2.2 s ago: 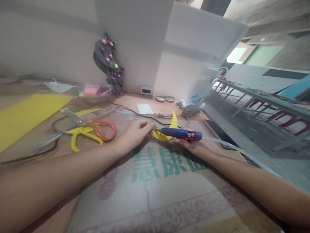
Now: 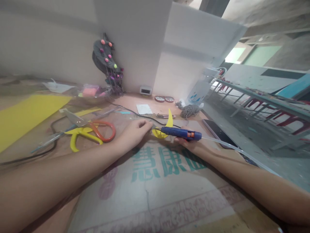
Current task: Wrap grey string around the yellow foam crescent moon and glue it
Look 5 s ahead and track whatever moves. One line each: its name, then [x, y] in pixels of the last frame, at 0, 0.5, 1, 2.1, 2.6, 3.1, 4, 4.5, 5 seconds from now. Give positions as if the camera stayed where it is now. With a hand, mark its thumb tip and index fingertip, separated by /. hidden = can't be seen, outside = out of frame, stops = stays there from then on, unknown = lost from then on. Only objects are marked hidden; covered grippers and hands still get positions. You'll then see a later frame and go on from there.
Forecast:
yellow foam crescent moon: [165, 135] [168, 135] [173, 137] [165, 118] [170, 131] [172, 138] [180, 138] stops
blue hot glue gun: [181, 133] [192, 116] [160, 97] [158, 100] stops
grey string: hidden [160, 122] [164, 117] [151, 133] [167, 127] [173, 124] [160, 127] [159, 132] [159, 132]
left hand: [153, 123]/[149, 132] [155, 124]/[151, 132] [157, 125]/[152, 134] [146, 114]/[146, 122] [153, 122]/[150, 131] [157, 126]/[151, 135] [158, 125]/[154, 133] [158, 127]/[151, 136] [158, 127]/[151, 136]
right hand: [172, 138]/[173, 136] [184, 120]/[184, 128] [158, 103]/[159, 101] [159, 144]/[157, 144] [179, 114]/[174, 116] [184, 115]/[187, 120] [169, 129]/[159, 120] [160, 132]/[162, 134] [161, 132]/[161, 134]

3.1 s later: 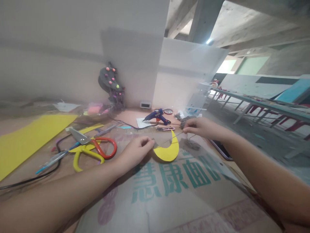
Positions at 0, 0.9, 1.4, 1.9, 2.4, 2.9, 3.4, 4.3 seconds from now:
yellow foam crescent moon: [171, 153] [179, 152] [179, 156] [179, 155] [179, 156] [179, 155] [169, 137] [177, 133]
grey string: [172, 138] [159, 142] [158, 146] [158, 146] [158, 146] [159, 146] [151, 137] [158, 139]
left hand: [156, 141]/[151, 149] [156, 140]/[153, 148] [157, 142]/[151, 151] [157, 142]/[151, 151] [157, 142]/[151, 151] [158, 142]/[152, 151] [150, 133]/[149, 141] [157, 145]/[157, 134]
right hand: [182, 128]/[185, 133] [167, 144]/[158, 134] [159, 147]/[162, 148] [161, 146]/[161, 148] [159, 146]/[162, 147] [159, 146]/[162, 146] [164, 147]/[160, 137] [166, 140]/[168, 150]

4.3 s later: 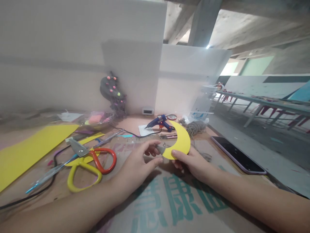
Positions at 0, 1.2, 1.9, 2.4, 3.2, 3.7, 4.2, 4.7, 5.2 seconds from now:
yellow foam crescent moon: [183, 142] [181, 144] [180, 144] [183, 138] [170, 193] [164, 191] [165, 194] [163, 191] [161, 182]
grey string: [162, 150] [162, 153] [161, 154] [163, 152] [164, 155] [167, 153] [164, 155] [165, 156] [164, 154]
left hand: [160, 157]/[160, 143] [159, 158]/[161, 150] [163, 161]/[162, 148] [160, 154]/[158, 142] [159, 148]/[156, 161] [158, 148]/[155, 157] [160, 151]/[156, 159] [163, 154]/[159, 161] [157, 147]/[155, 155]
right hand: [171, 151]/[174, 162] [169, 156]/[174, 168] [169, 156]/[173, 167] [170, 152]/[175, 161] [171, 170]/[173, 171] [176, 160]/[170, 152] [165, 161]/[162, 160] [165, 159]/[167, 164] [167, 151]/[169, 158]

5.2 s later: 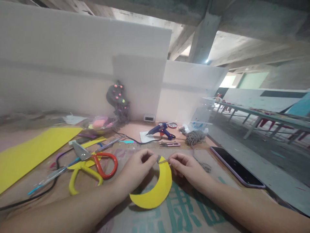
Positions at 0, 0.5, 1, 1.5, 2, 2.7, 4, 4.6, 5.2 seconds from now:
blue hot glue gun: [160, 129] [160, 129] [160, 129] [160, 129] [164, 124] [190, 161] [185, 165] [185, 165] [186, 163]
grey string: [164, 161] [164, 165] [165, 171] [165, 173] [166, 170] [164, 173] stops
right hand: [168, 159]/[169, 166] [169, 162]/[172, 172] [175, 159]/[175, 163] [167, 139]/[166, 130] [162, 132]/[164, 134] [184, 168]/[182, 172] [180, 172]/[185, 174] [180, 170]/[183, 171] [181, 168]/[183, 170]

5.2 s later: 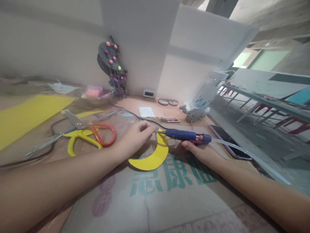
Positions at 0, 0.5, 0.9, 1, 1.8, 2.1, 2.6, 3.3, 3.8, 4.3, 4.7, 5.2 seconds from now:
yellow foam crescent moon: [158, 157] [158, 159] [159, 160] [159, 160] [162, 161] [161, 162] [161, 163] [162, 162] [162, 158] [161, 162] [162, 164] [163, 170]
blue hot glue gun: [187, 136] [187, 134] [187, 134] [187, 134] [208, 115] [192, 99] [157, 102] [158, 105] stops
grey string: [163, 144] [163, 145] [163, 146] [163, 146] [166, 150] [166, 150] [166, 152] [166, 151] [166, 148] [170, 133] [167, 146] [167, 144]
left hand: [156, 127]/[151, 134] [156, 127]/[152, 134] [157, 127]/[153, 134] [157, 127]/[154, 133] [159, 129]/[155, 137] [160, 130]/[155, 137] [160, 131]/[156, 138] [160, 131]/[155, 137] [159, 129]/[155, 137] [160, 131]/[155, 137] [162, 134]/[156, 140] [164, 140]/[159, 145]
right hand: [181, 141]/[182, 143] [181, 139]/[182, 141] [181, 139]/[183, 144] [181, 139]/[183, 143] [199, 121]/[191, 124] [186, 109]/[182, 110] [156, 107]/[160, 110] [166, 111]/[167, 105] [175, 143]/[169, 135] [179, 130]/[178, 134] [174, 143]/[170, 125] [174, 142]/[171, 144]

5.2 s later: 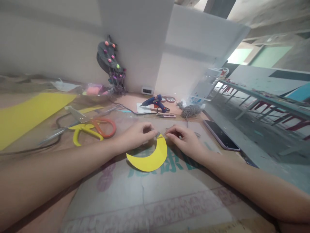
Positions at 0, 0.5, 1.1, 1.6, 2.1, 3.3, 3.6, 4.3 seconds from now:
yellow foam crescent moon: [157, 158] [158, 160] [158, 163] [159, 165] [162, 159] [164, 160] [164, 162] [166, 164]
left hand: [159, 132]/[154, 137] [159, 134]/[155, 139] [160, 136]/[156, 141] [161, 138]/[156, 142] [161, 132]/[157, 139] [161, 133]/[158, 139] [161, 134]/[158, 140] [161, 136]/[159, 142]
right hand: [168, 134]/[166, 136] [167, 134]/[165, 135] [167, 134]/[165, 135] [167, 134]/[166, 134] [172, 129]/[169, 123] [168, 134]/[163, 131] [167, 134]/[165, 134] [168, 133]/[166, 133]

